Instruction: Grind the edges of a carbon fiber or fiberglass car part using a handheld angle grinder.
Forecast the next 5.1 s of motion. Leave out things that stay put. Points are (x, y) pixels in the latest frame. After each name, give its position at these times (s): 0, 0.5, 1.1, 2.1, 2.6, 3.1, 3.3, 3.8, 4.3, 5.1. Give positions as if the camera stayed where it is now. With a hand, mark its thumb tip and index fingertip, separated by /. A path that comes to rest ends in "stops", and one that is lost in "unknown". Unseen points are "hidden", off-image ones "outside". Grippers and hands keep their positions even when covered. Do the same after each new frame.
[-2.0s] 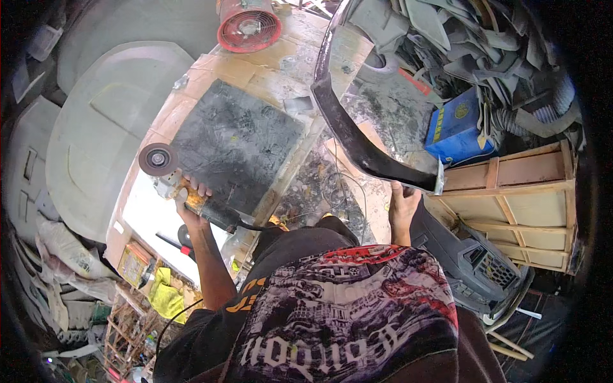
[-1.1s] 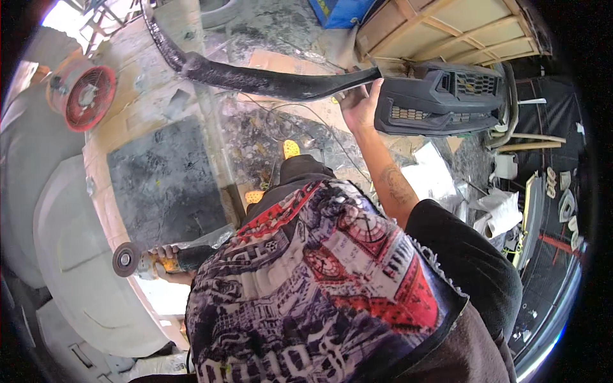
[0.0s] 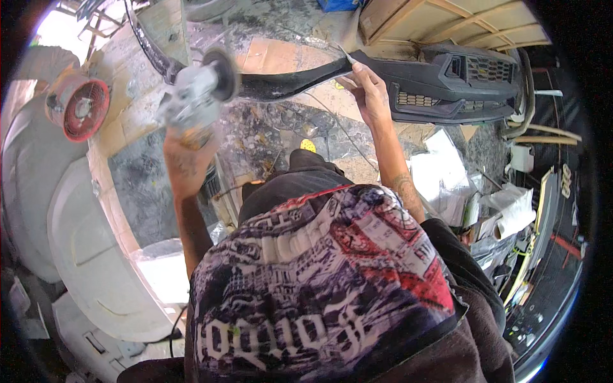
orange and grey angle grinder: (192, 120) (268, 94) (279, 90) (280, 86) (278, 84) stops
long curved black bumper lip: (165, 67) (195, 74) stops
left hand: (212, 132)/(200, 123) (286, 111)/(264, 87) (293, 110)/(273, 84) (295, 111)/(273, 81) (292, 109)/(272, 76) (287, 109)/(267, 74) (287, 105)/(267, 70) stops

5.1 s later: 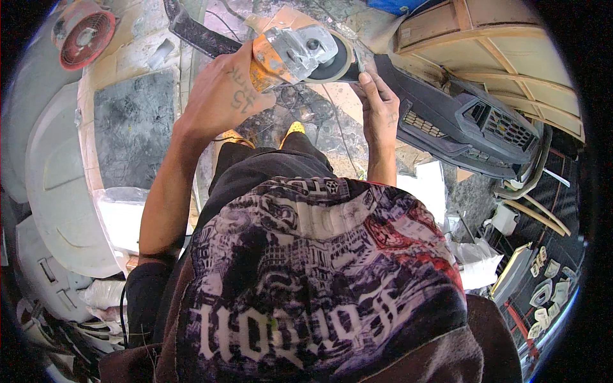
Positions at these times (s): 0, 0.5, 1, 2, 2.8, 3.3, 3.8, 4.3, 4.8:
orange and grey angle grinder: (270, 63) (271, 64) (271, 65) (271, 67) (274, 65) (216, 63) (208, 33) (279, 44) (289, 53)
long curved black bumper lip: (190, 32) (193, 31) (193, 31) (191, 33) (192, 33) (191, 27) (183, 16) stops
left hand: (271, 99)/(263, 46) (275, 98)/(265, 48) (278, 100)/(267, 53) (277, 104)/(268, 52) (276, 99)/(264, 54) (233, 92)/(223, 61) (212, 52)/(215, 32) (263, 65)/(277, 35) (276, 74)/(291, 42)
right hand: (362, 77)/(363, 71) (362, 78)/(362, 70) (362, 77)/(362, 70) (362, 76)/(361, 68) (364, 77)/(364, 68) (368, 80)/(366, 71) (382, 90)/(379, 82) (387, 102)/(385, 91) (385, 103)/(380, 91)

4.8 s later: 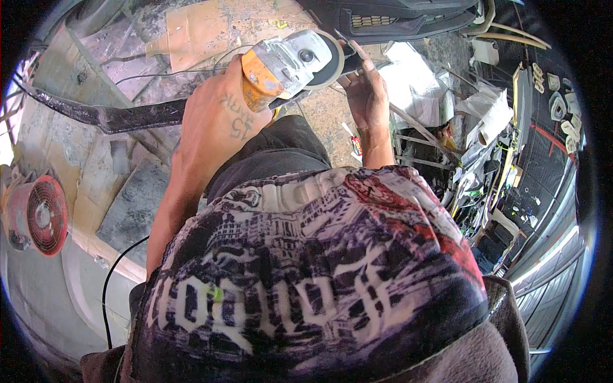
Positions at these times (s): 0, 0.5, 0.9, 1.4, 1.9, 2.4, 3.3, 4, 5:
orange and grey angle grinder: (261, 79) (253, 80) (250, 81) (251, 79) (249, 81) (224, 95) (193, 238) (204, 258) (221, 264)
long curved black bumper lip: (115, 120) (116, 121) (114, 121) (113, 121) (112, 121) (114, 121) (124, 117) (128, 100) (117, 97)
left hand: (267, 108)/(251, 65) (265, 115)/(245, 70) (270, 115)/(238, 74) (277, 114)/(243, 71) (276, 115)/(236, 71) (235, 122)/(214, 83) (191, 228)/(176, 222) (192, 259)/(182, 251) (204, 272)/(193, 263)
right hand: (370, 62)/(350, 45) (365, 61)/(346, 44) (363, 60)/(346, 43) (364, 62)/(345, 45) (363, 60)/(345, 44) (359, 60)/(346, 41) (337, 22)/(309, 24) (330, 15)/(308, 17) outside

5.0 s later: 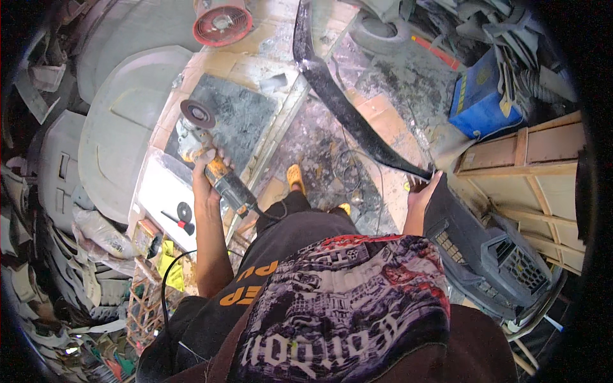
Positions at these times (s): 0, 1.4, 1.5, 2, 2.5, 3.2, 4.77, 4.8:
orange and grey angle grinder: (216, 169) (181, 146) (180, 147) (173, 178) (172, 216) (184, 217) (177, 209) (177, 209)
long curved black bumper lip: (316, 75) (286, 62) (286, 62) (286, 62) (286, 62) (286, 62) (316, 52) (318, 51)
left hand: (210, 152)/(214, 145) (183, 136)/(188, 133) (184, 138)/(188, 135) (190, 163)/(188, 167) (186, 208)/(186, 209) (195, 211)/(192, 223) (296, 73)/(312, 77) (299, 70)/(317, 71)
right hand: (441, 172)/(432, 164) (230, 155)/(229, 143) (228, 157)/(228, 146) (214, 192)/(207, 169) (263, 174)/(265, 159) (293, 178)/(301, 168) (393, 190)/(405, 170) (398, 195)/(410, 174)

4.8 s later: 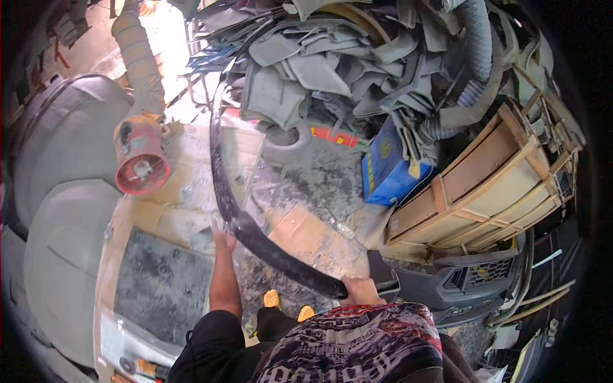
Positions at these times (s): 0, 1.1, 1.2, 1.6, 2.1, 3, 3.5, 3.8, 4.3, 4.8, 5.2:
long curved black bumper lip: (228, 203) (273, 165) (277, 163) (287, 151) (262, 169) (253, 296) (188, 340) (151, 318) (157, 326) (206, 311) (221, 281)
left hand: (212, 217)/(229, 211) (266, 155)/(276, 156) (275, 157)/(283, 159) (288, 156)/(294, 162) (272, 170)/(278, 176) (226, 234)/(242, 233) (175, 303)/(183, 289) (190, 299)/(196, 290) (192, 296)/(198, 291) (232, 280)/(236, 268) (216, 276)/(222, 268)
right hand: (342, 302)/(345, 281) (506, 284)/(504, 247) (508, 294)/(511, 263) (506, 333)/(512, 310) (504, 328)/(508, 316) (515, 282)/(519, 274) (478, 230)/(477, 220) (461, 213)/(457, 201) (474, 224)/(468, 211) (501, 244)/(502, 231) (490, 217)/(490, 205)

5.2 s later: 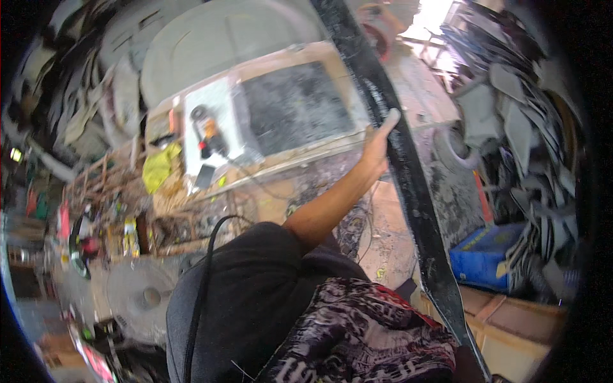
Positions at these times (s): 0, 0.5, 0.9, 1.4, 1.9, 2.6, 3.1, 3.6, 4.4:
long curved black bumper lip: (388, 120) (316, 117) (271, 130) (268, 167) (298, 188) (301, 189) (322, 185) (331, 168) (314, 180)
left hand: (394, 110)/(397, 116) (315, 99)/(316, 100) (248, 113)/(262, 116) (251, 155)/(254, 155) (302, 178)/(299, 180) (293, 186)/(291, 190) (322, 172)/(327, 180) (339, 175)/(321, 185) (326, 187)/(331, 190)
right hand: (498, 359)/(508, 352) (530, 299)/(540, 285) (532, 183)/(532, 172) (495, 111)/(492, 99) (464, 86)/(462, 74) (432, 85)/(429, 76) (433, 62)/(428, 59) (415, 112)/(417, 113) (398, 132)/(391, 140)

